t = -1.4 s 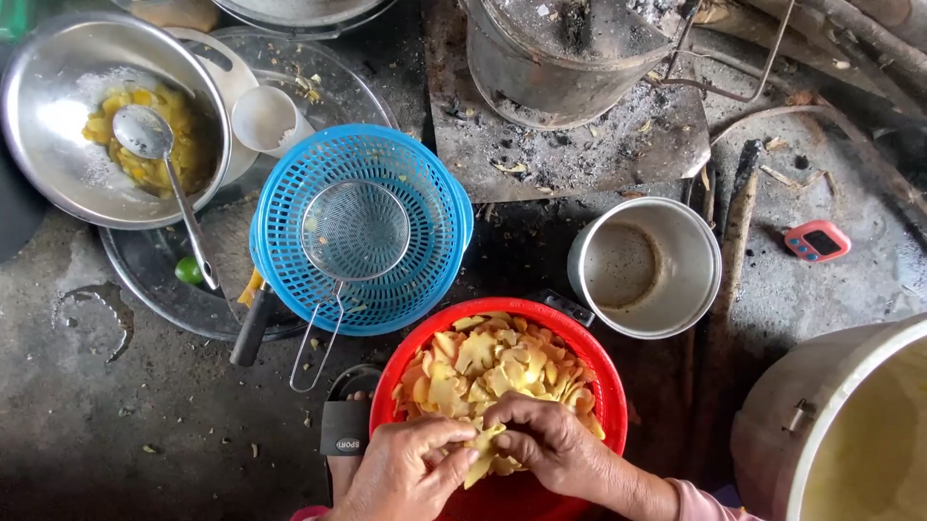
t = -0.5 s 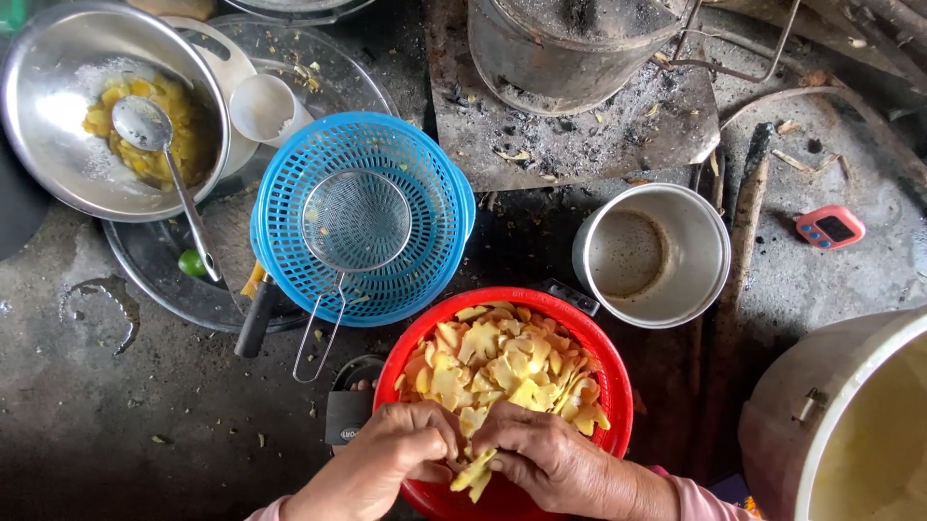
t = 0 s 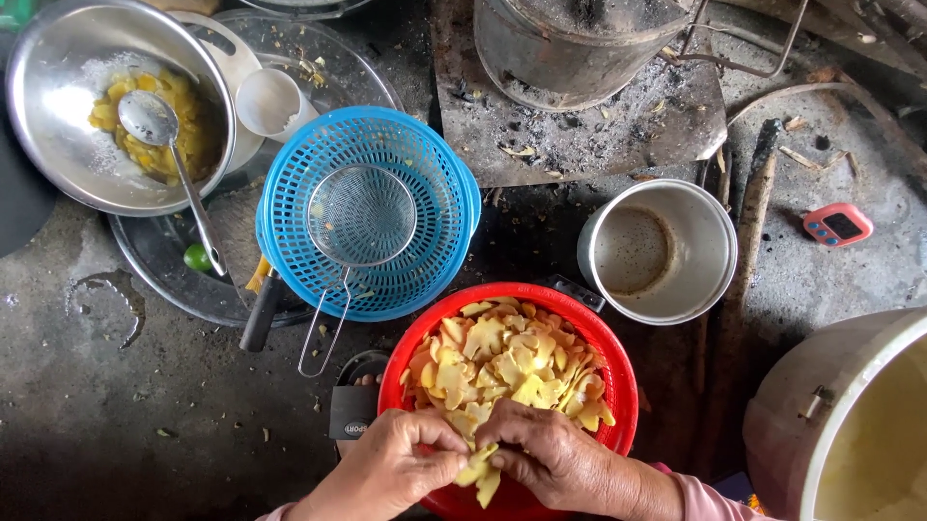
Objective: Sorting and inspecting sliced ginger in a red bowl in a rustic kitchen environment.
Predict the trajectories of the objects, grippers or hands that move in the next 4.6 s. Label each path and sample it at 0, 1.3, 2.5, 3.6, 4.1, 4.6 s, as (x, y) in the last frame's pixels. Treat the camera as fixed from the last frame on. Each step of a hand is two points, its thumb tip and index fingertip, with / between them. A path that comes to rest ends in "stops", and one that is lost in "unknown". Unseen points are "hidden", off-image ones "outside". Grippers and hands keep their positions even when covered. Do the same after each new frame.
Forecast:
left hand: (461, 467)/(460, 472) (332, 450)/(323, 440) (485, 456)/(477, 450) (459, 447)/(458, 432) (458, 427)/(463, 408) (513, 371)/(521, 359)
right hand: (493, 463)/(480, 452) (572, 422)/(552, 410) (507, 437)/(499, 430) (684, 421)/(708, 374) (694, 385)/(696, 367) (681, 386)/(663, 364)

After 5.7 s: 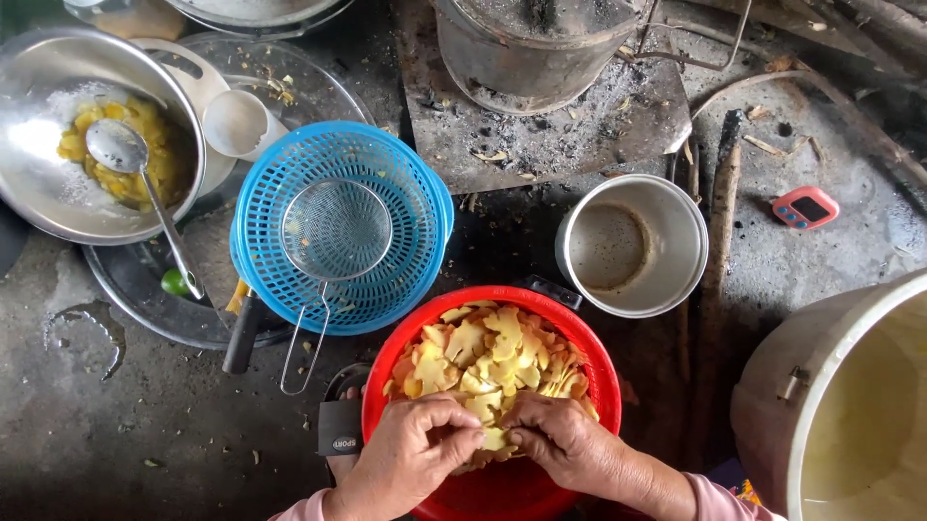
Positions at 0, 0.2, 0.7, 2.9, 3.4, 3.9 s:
left hand: (479, 439)/(473, 440) (465, 434)/(465, 440) (407, 402)/(406, 355) outside unknown
right hand: (512, 439)/(510, 435) (541, 434)/(522, 425) (678, 369)/(669, 345) unknown

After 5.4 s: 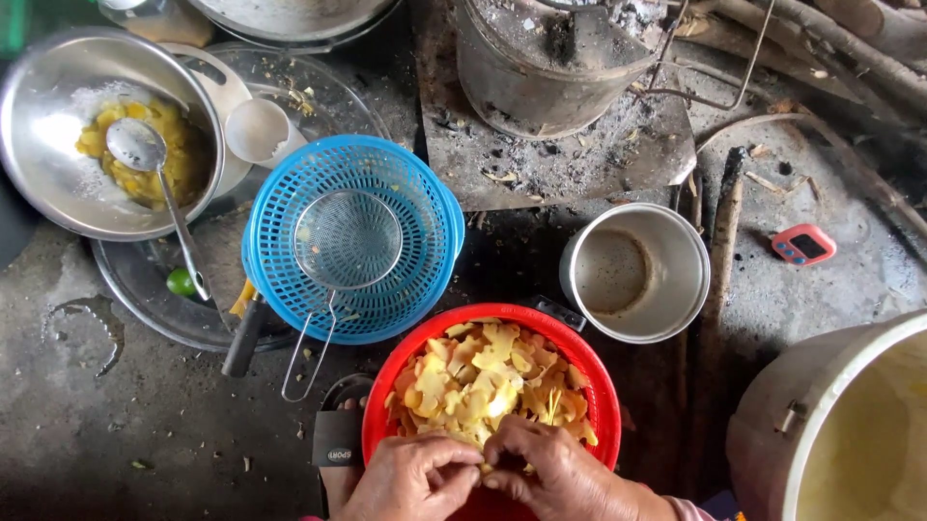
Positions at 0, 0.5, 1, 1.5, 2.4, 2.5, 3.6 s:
small ginger piece: (485, 467) (476, 465) (479, 451) (475, 450) (454, 460) (453, 465) hidden
left hand: (468, 481)/(473, 468) (461, 480)/(465, 472) (464, 462)/(467, 456) (442, 490)/(437, 481) (441, 469)/(445, 457) (436, 470)/(444, 450) (294, 506)/(296, 465)
right hand: (487, 488)/(493, 470) (480, 480)/(482, 465) (488, 457)/(478, 446) (480, 459)/(477, 452) (463, 468)/(448, 470) (465, 469)/(453, 472) (635, 419)/(628, 409)

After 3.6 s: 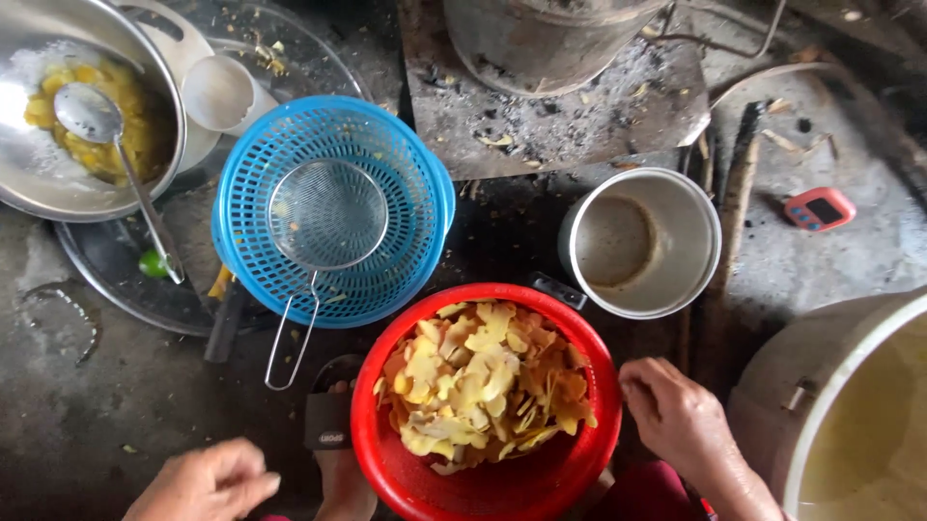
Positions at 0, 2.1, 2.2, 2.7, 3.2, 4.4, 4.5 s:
red plastic colander of sliced ginger: (487, 402) (466, 392) (476, 386) (486, 393) (481, 394) (491, 398) (491, 398)
left hand: (285, 479)/(285, 439) (351, 448)/(344, 391) (355, 434)/(355, 387) (365, 446)/(369, 396) (368, 444)/(372, 404) (373, 436)/(374, 424) (372, 431)/(371, 415)
right hand: (633, 393)/(626, 382) (596, 423)/(586, 391) (598, 410)/(591, 392) (607, 413)/(596, 392) (617, 383)/(623, 355) (563, 387)/(554, 359) (551, 403)/(542, 386)

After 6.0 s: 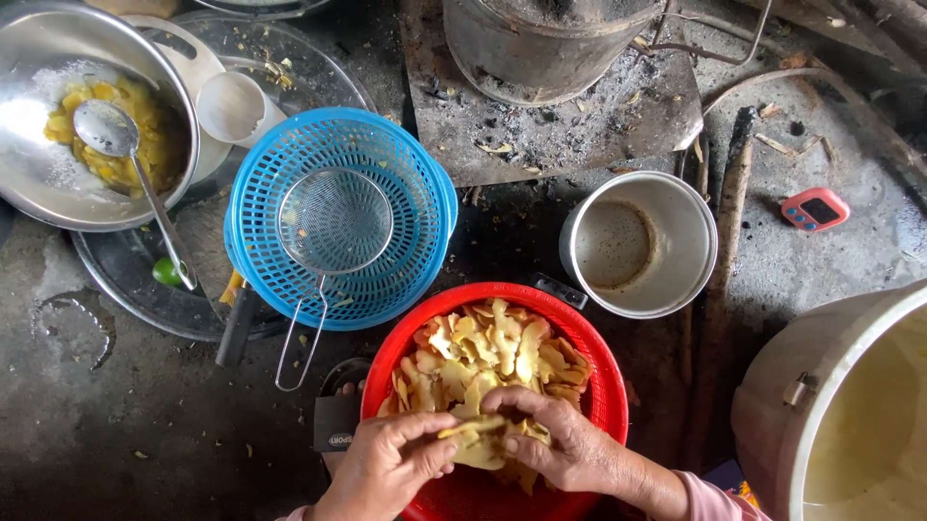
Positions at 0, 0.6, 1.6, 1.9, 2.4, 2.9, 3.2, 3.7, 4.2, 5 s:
broad lobed ginger slice: (477, 440) (460, 456) hidden hidden hidden hidden hidden hidden hidden hidden
long knobbly ginger slice: hidden hidden (483, 398) (472, 419) (469, 429) (477, 403) (469, 412) (454, 433) (468, 406) (444, 438)
left hand: (452, 455)/(458, 424) (444, 466)/(428, 473) (451, 421)/(451, 410) (463, 415)/(461, 414) (465, 437)/(458, 392) (452, 429)/(443, 407) (460, 435)/(457, 424) (440, 443)/(444, 434) (419, 416)/(423, 408) (424, 452)/(419, 458)
right hand: (510, 446)/(488, 415) (552, 445)/(505, 437) (516, 385)/(493, 382) (492, 425)/(476, 408) (486, 424)/(461, 406) (502, 427)/(479, 408) (487, 413)/(479, 423) (481, 443)/(462, 427) (490, 406)/(483, 403) (470, 447)/(455, 434)

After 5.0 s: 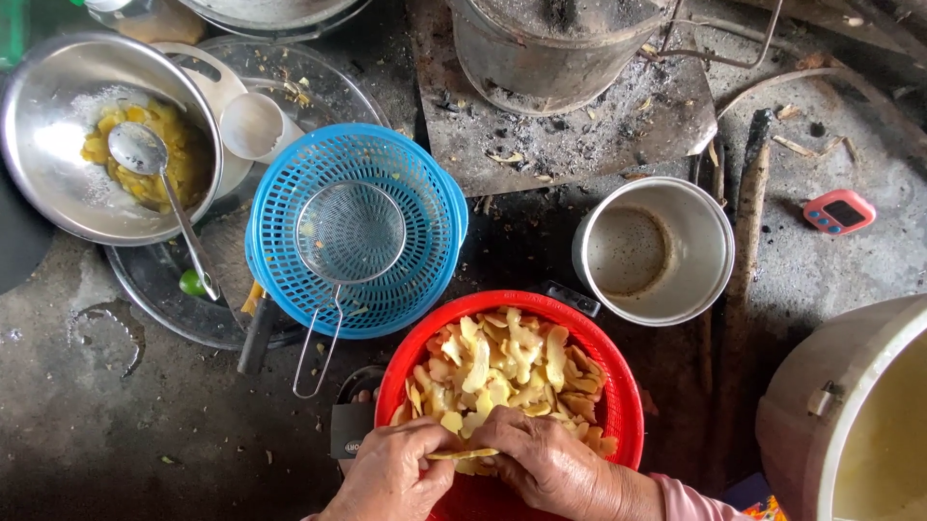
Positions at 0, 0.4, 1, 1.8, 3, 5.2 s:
long knobbly ginger slice: (463, 453) (484, 449) (484, 487) (467, 479) (466, 487) hidden
left hand: (444, 466)/(439, 471) (307, 448)/(329, 424) (424, 482)/(427, 474) (465, 474)/(473, 471) (468, 486)/(464, 478) (386, 465)/(390, 460)
right hand: (489, 462)/(473, 449) (499, 449)/(493, 445) (509, 477)/(492, 464) (513, 481)/(483, 480) (483, 475)/(478, 472) (534, 408)/(523, 402)

